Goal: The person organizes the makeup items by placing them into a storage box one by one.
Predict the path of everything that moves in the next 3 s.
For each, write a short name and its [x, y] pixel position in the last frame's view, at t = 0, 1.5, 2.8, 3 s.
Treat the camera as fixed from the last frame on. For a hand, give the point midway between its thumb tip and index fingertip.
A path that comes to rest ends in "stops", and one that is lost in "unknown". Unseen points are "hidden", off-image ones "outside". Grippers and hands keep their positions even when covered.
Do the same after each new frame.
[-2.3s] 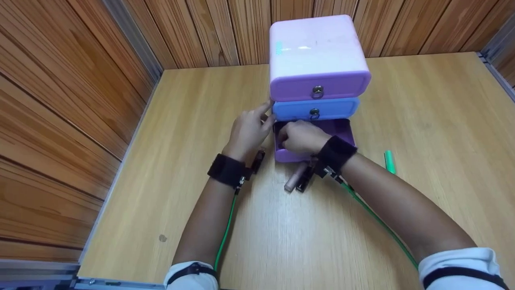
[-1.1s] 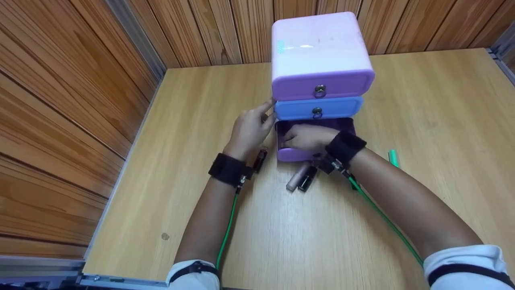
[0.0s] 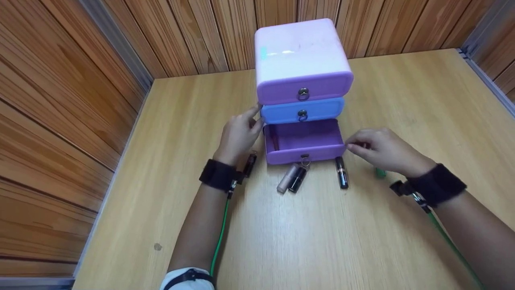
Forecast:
green lip balm tube: [381, 172] [375, 155] [322, 137] [311, 134]
right hand: [350, 147] [376, 152] [328, 136] [317, 135]

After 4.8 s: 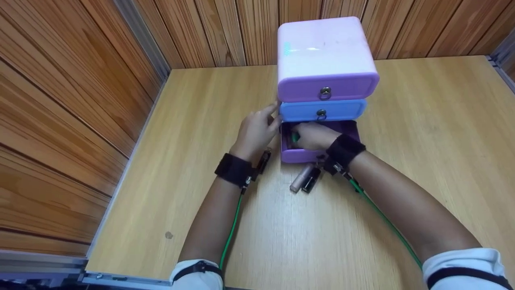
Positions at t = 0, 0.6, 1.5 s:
right hand: [301, 144] [297, 141] [305, 155]

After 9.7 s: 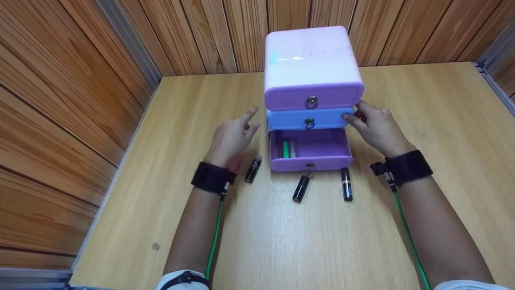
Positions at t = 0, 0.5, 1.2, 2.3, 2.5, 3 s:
pink lip balm tube: [236, 165] [236, 165] [247, 143] [271, 156] [270, 158] [283, 142]
left hand: [263, 118] [246, 150] [249, 137] [271, 162] [269, 166] [285, 148]

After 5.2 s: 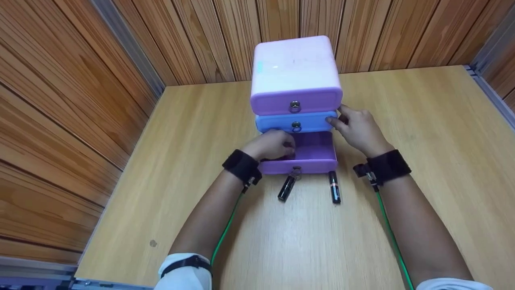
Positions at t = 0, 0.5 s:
left hand: [298, 153] [277, 146]

